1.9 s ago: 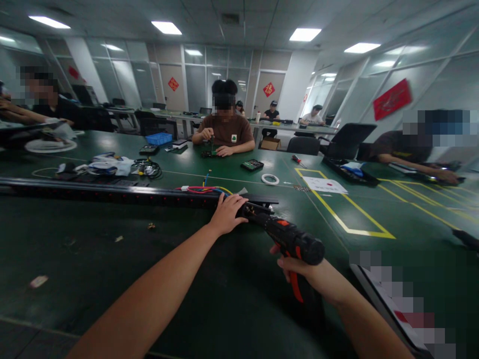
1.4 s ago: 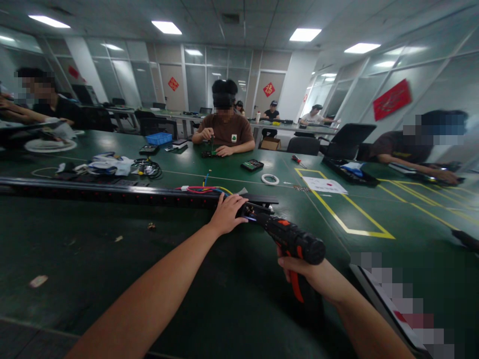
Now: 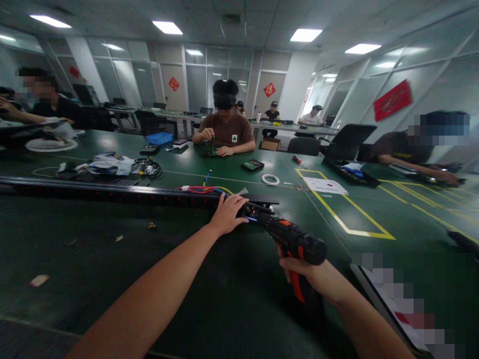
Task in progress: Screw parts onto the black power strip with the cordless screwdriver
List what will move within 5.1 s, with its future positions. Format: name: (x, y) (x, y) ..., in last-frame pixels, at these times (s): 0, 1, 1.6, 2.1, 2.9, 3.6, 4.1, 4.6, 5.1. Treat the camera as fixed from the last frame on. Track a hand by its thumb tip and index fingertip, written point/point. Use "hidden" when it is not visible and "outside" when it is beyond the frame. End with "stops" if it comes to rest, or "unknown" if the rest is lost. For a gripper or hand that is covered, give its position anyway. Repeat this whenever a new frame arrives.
right hand: (280, 262)/(281, 258) (279, 262)/(278, 256) (279, 263)/(280, 257) (280, 263)/(280, 258) (280, 263)/(281, 259) (277, 261)/(273, 249) (277, 259)/(279, 256) stops

